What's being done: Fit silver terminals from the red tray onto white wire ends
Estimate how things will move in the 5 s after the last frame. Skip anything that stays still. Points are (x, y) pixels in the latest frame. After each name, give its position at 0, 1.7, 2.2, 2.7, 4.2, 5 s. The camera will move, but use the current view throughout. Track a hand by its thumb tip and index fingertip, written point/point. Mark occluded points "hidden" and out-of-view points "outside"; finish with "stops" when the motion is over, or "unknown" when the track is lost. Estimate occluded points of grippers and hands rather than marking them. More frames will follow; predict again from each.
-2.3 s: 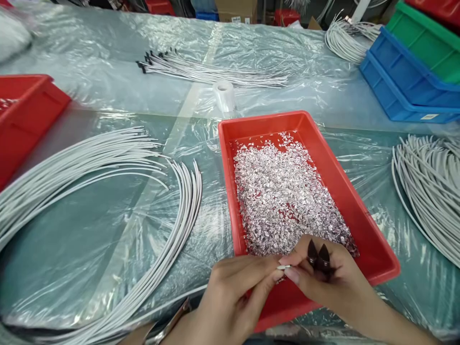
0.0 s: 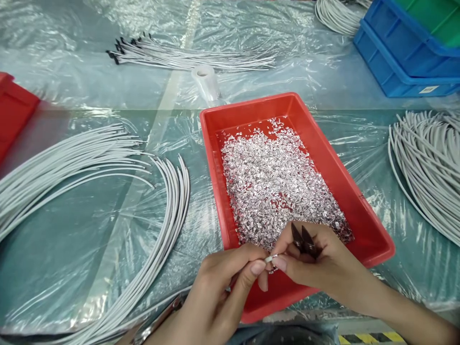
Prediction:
black thread snips: (305, 243) (320, 224) (315, 225) (312, 227) (297, 247) (273, 256)
left hand: (261, 264)/(266, 290) (175, 304)/(190, 289) unknown
right hand: (272, 260)/(284, 268) (290, 220)/(307, 233) (293, 225)/(292, 231) (291, 227)/(291, 237) (285, 257)/(275, 235) (262, 267)/(252, 261)

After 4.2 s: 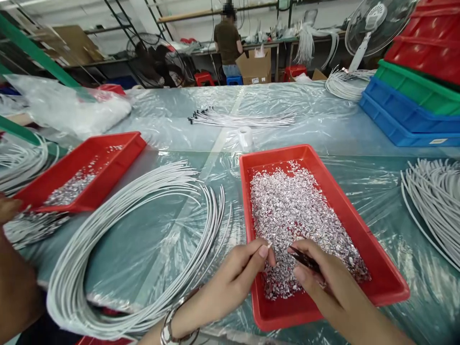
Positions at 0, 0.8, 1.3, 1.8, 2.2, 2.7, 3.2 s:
black thread snips: (305, 261) (286, 265) stops
white wire: (208, 271) (209, 273) (213, 268) stops
left hand: (268, 247)/(273, 268) (270, 264)/(268, 284) (270, 266)/(271, 278) (273, 266)/(268, 286) (273, 270)/(271, 290) (271, 270)/(271, 290) (271, 271)/(274, 286)
right hand: (295, 265)/(289, 250) (278, 273)/(271, 266) (277, 272)/(271, 269) (275, 273)/(269, 267) (278, 270)/(270, 267) stops

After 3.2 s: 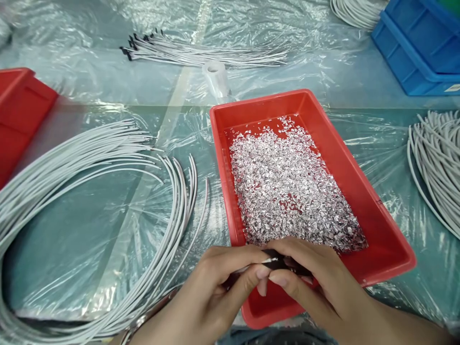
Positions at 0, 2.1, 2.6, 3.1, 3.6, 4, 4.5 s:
black thread snips: (284, 263) hidden hidden hidden outside (325, 277) (322, 270)
white wire: (174, 288) (163, 287) (161, 287) (162, 288) stops
left hand: (264, 271)/(269, 294) (272, 298)/(269, 340) (268, 304)/outside (273, 299)/outside (271, 303)/(269, 340) (271, 296)/(261, 309) (272, 290)/(262, 306)
right hand: (272, 272)/(264, 269) (280, 314)/(278, 306) unknown

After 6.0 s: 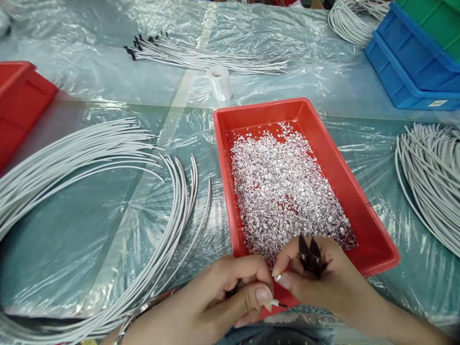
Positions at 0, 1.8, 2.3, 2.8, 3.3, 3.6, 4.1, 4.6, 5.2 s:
black thread snips: (311, 258) hidden hidden hidden hidden hidden (296, 239) (274, 247) (265, 256)
white wire: (171, 278) (146, 339) (146, 339) hidden hidden hidden hidden hidden hidden
white wire: hidden hidden hidden hidden (158, 319) (204, 318) (247, 239) (244, 241) (237, 254)
left hand: (274, 287)/(257, 314) (242, 307)/(243, 302) unknown

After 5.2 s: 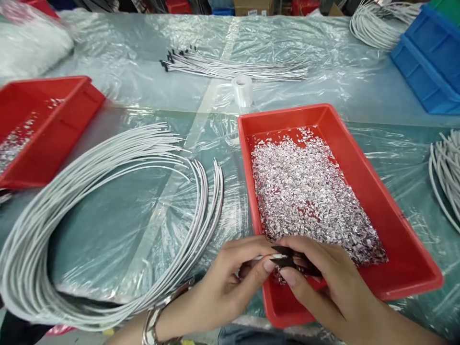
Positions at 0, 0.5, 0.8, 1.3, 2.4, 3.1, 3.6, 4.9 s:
white wire: (264, 257) (259, 263) (259, 263) (259, 265) (267, 268) (269, 265) (269, 265) (272, 273)
left hand: (274, 258)/(286, 270) (272, 265)/(273, 284) (271, 266)/(275, 281) (271, 270)/(276, 285) (273, 272)/(284, 277) (275, 268)/(282, 273) (275, 270)/(288, 269) (278, 278)/(290, 292)
right hand: (284, 270)/(275, 260) (285, 275)/(277, 264) (285, 273)/(276, 263) (284, 274)/(276, 265) (289, 272)/(275, 266) (288, 272)/(277, 270) (289, 272)/(274, 265) (310, 318)/(290, 296)

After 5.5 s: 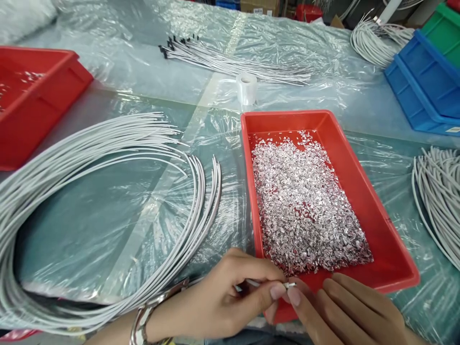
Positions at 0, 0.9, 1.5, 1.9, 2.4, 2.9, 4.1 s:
black thread snips: hidden (329, 278) (327, 270) (325, 268) (324, 268) (321, 267) (319, 267)
white wire: (273, 285) (279, 281) (282, 277) (282, 277) (282, 277) (282, 276) (282, 281)
left hand: (282, 289)/(290, 325) (284, 282)/(281, 313) (280, 278)/(279, 309) (278, 278)/(278, 295) (278, 278)/(272, 293) (280, 277)/(268, 302) (277, 275)/(266, 305)
right hand: (304, 331)/(285, 299) (289, 286)/(295, 289) (291, 278)/(292, 287) (288, 278)/(292, 287) (288, 277)/(297, 291) (288, 276)/(296, 292) (289, 276)/(300, 289)

